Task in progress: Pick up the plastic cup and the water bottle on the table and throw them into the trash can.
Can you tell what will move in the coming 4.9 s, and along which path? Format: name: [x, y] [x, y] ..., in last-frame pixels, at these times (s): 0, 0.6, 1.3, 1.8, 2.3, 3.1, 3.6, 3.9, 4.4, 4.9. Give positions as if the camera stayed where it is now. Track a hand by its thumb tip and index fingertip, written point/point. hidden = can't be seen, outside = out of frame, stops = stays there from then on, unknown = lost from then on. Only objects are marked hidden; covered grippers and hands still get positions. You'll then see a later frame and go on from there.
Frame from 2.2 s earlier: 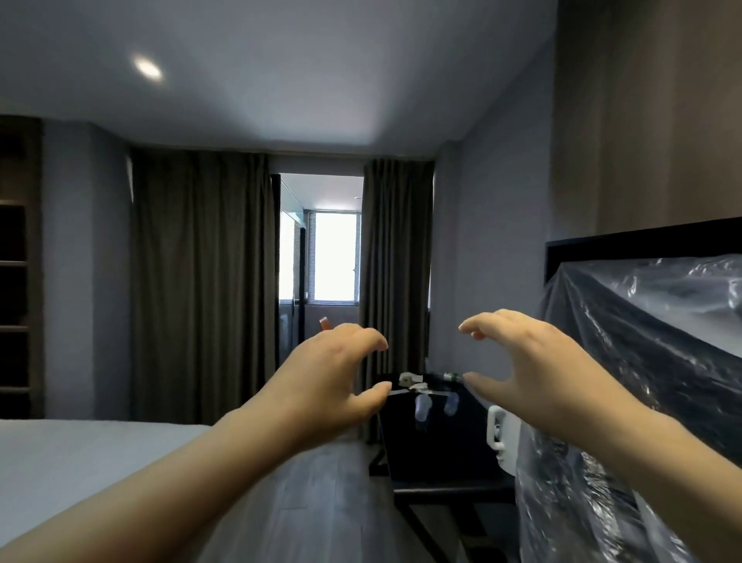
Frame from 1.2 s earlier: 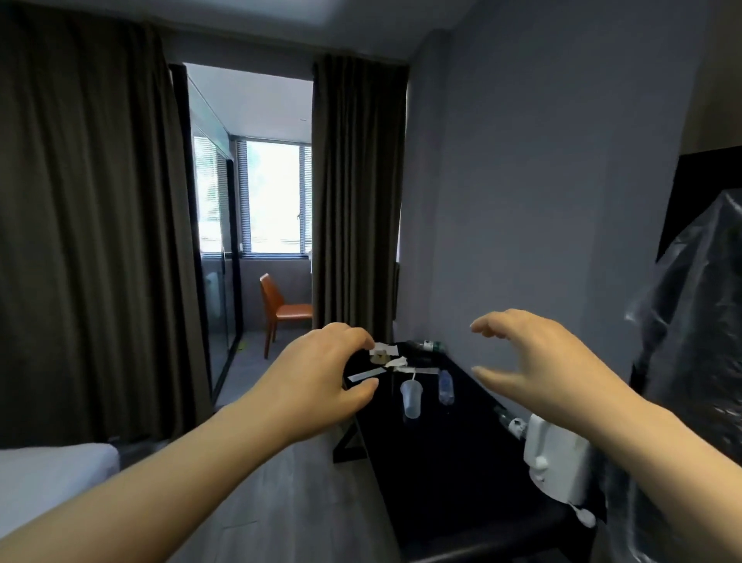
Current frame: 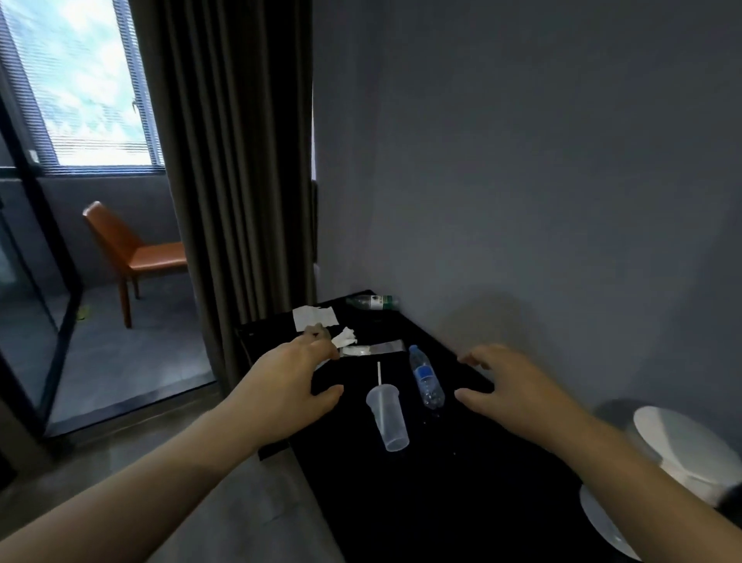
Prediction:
clear plastic cup with straw: [388, 417] [388, 417] [388, 417] [390, 417] [396, 410] [400, 345] [437, 401] outside hidden hidden
blue-label water bottle: [425, 377] [425, 377] [425, 377] [423, 374] [429, 382] [453, 345] [517, 444] outside hidden hidden
left hand: [346, 383]/[345, 355] [371, 346]/[371, 330] [378, 379]/[370, 369] [389, 390]/[375, 391] [392, 391]/[381, 394] [402, 339]/[408, 319] [431, 404]/[459, 359] outside/[537, 561] unknown
right hand: [453, 388]/[453, 359] [438, 367]/[442, 354] [425, 380]/[431, 373] [417, 387]/[435, 377] [425, 387]/[441, 391] [436, 356]/[456, 360] [468, 458]/[516, 490] outside unknown

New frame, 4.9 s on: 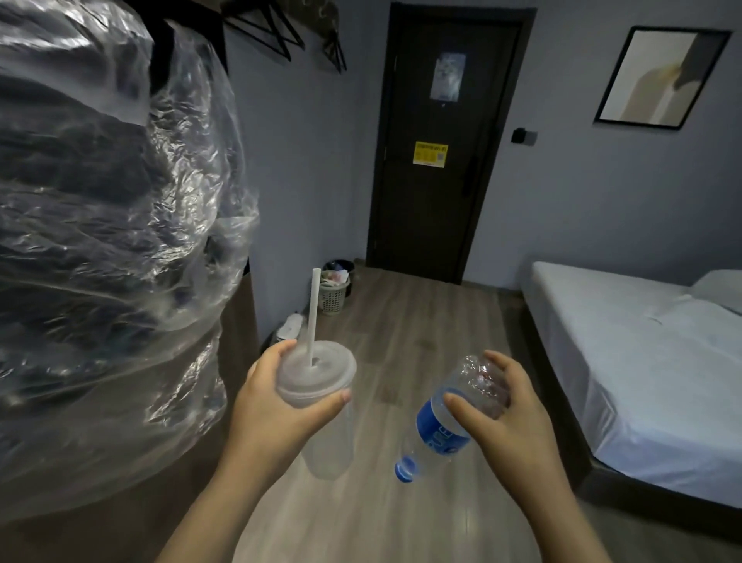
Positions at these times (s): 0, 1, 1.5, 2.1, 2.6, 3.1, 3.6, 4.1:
clear plastic cup with straw: [322, 404] [355, 243] [336, 217] [348, 205] [339, 201] [331, 205] [334, 214] [332, 235]
blue-label water bottle: [449, 418] [417, 248] [387, 222] [389, 210] [379, 207] [368, 210] [366, 220] [358, 239]
left hand: [348, 398]/[303, 341] [369, 229]/[345, 219] [346, 207]/[329, 195] [357, 196]/[340, 191] [346, 196]/[335, 189] [337, 201]/[326, 195] [340, 209]/[329, 209] [340, 232]/[326, 232]
right hand: [447, 399]/[482, 347] [415, 231]/[430, 214] [384, 206]/[396, 195] [387, 194]/[395, 187] [375, 192]/[382, 187] [364, 194]/[370, 191] [363, 204]/[368, 203] [356, 226]/[359, 225]

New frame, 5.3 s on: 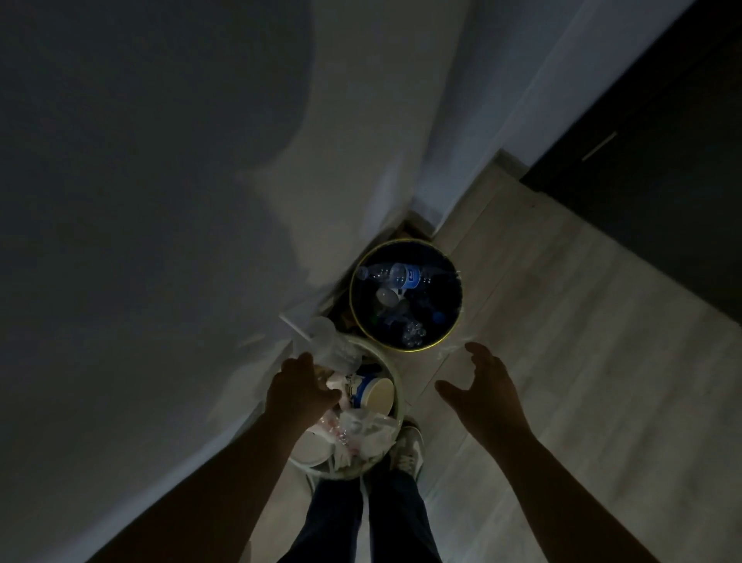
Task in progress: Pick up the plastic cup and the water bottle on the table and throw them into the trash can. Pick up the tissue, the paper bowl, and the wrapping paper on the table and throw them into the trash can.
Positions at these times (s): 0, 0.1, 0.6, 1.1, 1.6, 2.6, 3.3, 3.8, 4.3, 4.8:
left hand: [341, 389]/[314, 359] [338, 391]/[314, 365] [306, 443]/[287, 359] unknown
right hand: [435, 381]/[464, 338] [434, 384]/[462, 339] [480, 455]/[500, 347] unknown

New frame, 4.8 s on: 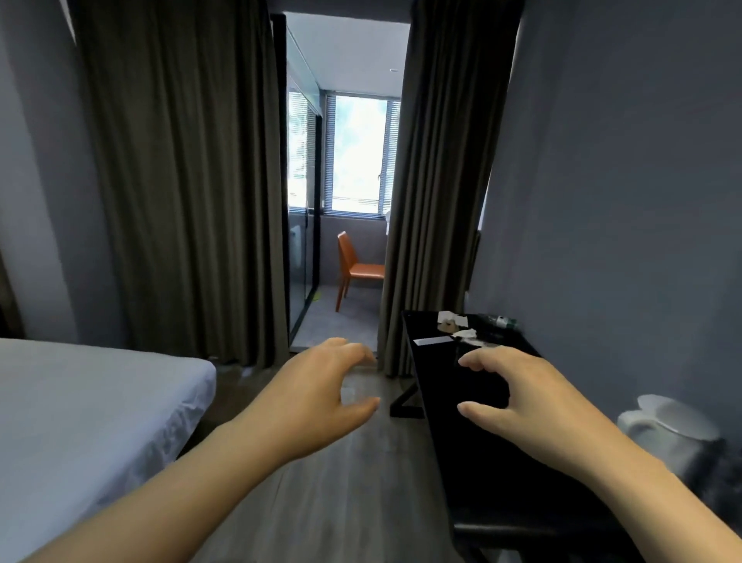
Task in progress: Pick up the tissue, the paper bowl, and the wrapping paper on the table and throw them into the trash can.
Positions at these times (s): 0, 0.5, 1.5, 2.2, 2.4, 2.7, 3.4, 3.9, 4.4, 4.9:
crumpled white tissue: [465, 333] [465, 333] [465, 333] [465, 333] [465, 333] [465, 333] [465, 333] [465, 333] [471, 335] [446, 336]
clear wrapper with colorful print: [481, 344] [481, 344] [481, 344] [481, 344] [481, 344] [481, 344] [481, 344] [495, 340] [490, 341] [463, 343]
left hand: [384, 396]/[383, 354] [360, 299]/[365, 280] [404, 267]/[407, 260] [420, 274]/[425, 270] [431, 278]/[436, 276] [444, 286]/[449, 285] [449, 306]/[452, 307] [453, 323]/[460, 318] stops
right hand: [455, 403]/[451, 355] [397, 314]/[402, 292] [430, 276]/[434, 267] [440, 285]/[447, 281] [451, 291]/[458, 288] [464, 300]/[470, 297] [470, 321]/[481, 324] [469, 329]/[492, 336] [470, 336]/[490, 334] [442, 331]/[460, 338]

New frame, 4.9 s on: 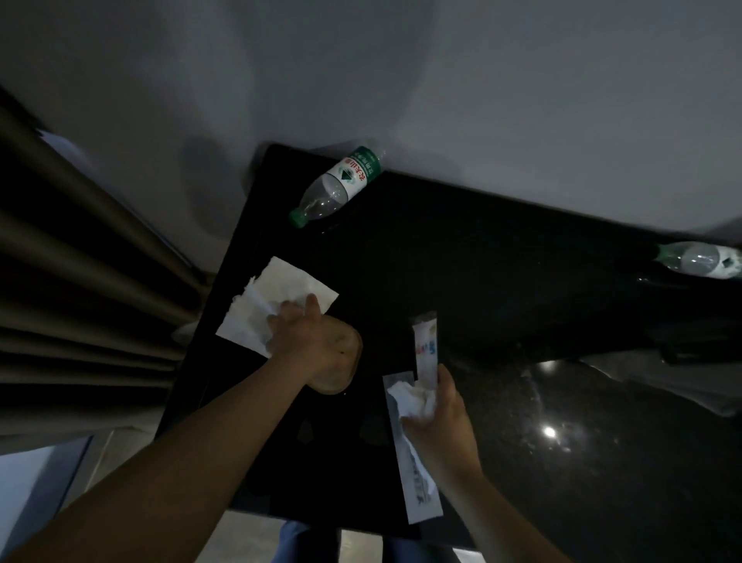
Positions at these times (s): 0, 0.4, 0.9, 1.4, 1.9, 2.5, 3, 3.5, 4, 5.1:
brown paper bowl: [334, 356] [317, 370] [341, 367] [634, 403] outside hidden hidden hidden hidden outside
flat white tissue: [275, 302] [274, 314] [305, 305] [604, 280] hidden hidden hidden hidden hidden outside
crumpled white tissue: [412, 400] [393, 401] [452, 376] outside hidden hidden hidden hidden hidden outside
clear wrapper with colorful print: [425, 348] [415, 351] [486, 334] outside hidden hidden hidden hidden hidden hidden
long white paper wrapper: [415, 470] [407, 485] [437, 467] [701, 518] outside hidden hidden hidden outside outside
left hand: [345, 353]/[309, 290] [331, 368]/[300, 308] [349, 369]/[318, 299] [661, 430]/[624, 288] unknown
right hand: [402, 411]/[437, 363] [391, 418]/[432, 366] [441, 393]/[485, 358] outside unknown

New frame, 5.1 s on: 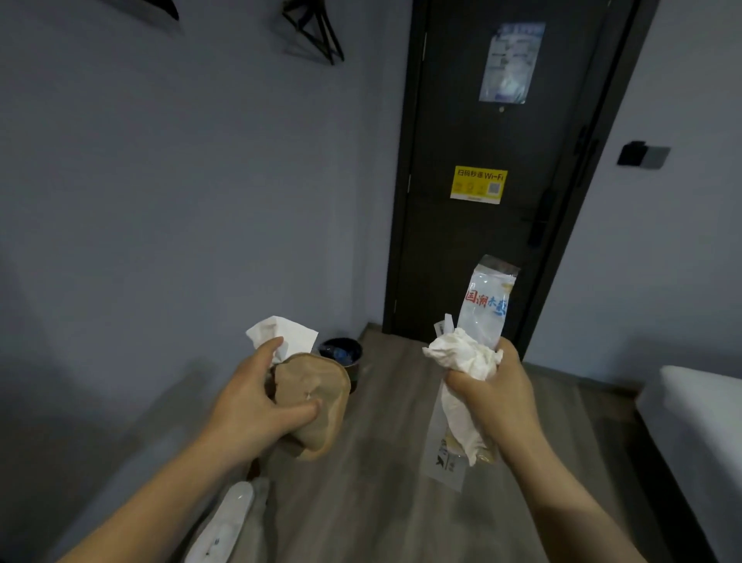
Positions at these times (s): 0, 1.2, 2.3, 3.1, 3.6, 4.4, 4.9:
brown paper bowl: [312, 404] [331, 269] [328, 335] [326, 377] stops
flat white tissue: [283, 337] [313, 254] [315, 326] [314, 369] [309, 373] stops
crumpled white tissue: [461, 354] [381, 253] [358, 318] [349, 350] [329, 366] [315, 365] [317, 372]
clear wrapper with colorful print: [487, 303] [387, 242] [363, 313] [351, 345] [323, 363] [303, 365] [309, 369]
long white paper wrapper: [446, 450] [381, 283] [363, 331] [353, 361] [343, 371] [329, 373] [320, 374]
left hand: [318, 408]/[287, 331] [331, 275]/[312, 256] [332, 338]/[315, 335] [329, 379]/[318, 383] [321, 378]/[310, 386] [309, 387]/[300, 390] [310, 382]/[300, 384]
right hand: [448, 368]/[474, 336] [376, 257]/[384, 250] [357, 321]/[361, 316] [347, 354]/[351, 346] [331, 366]/[330, 363] [318, 369]/[315, 358] [325, 373]/[323, 374]

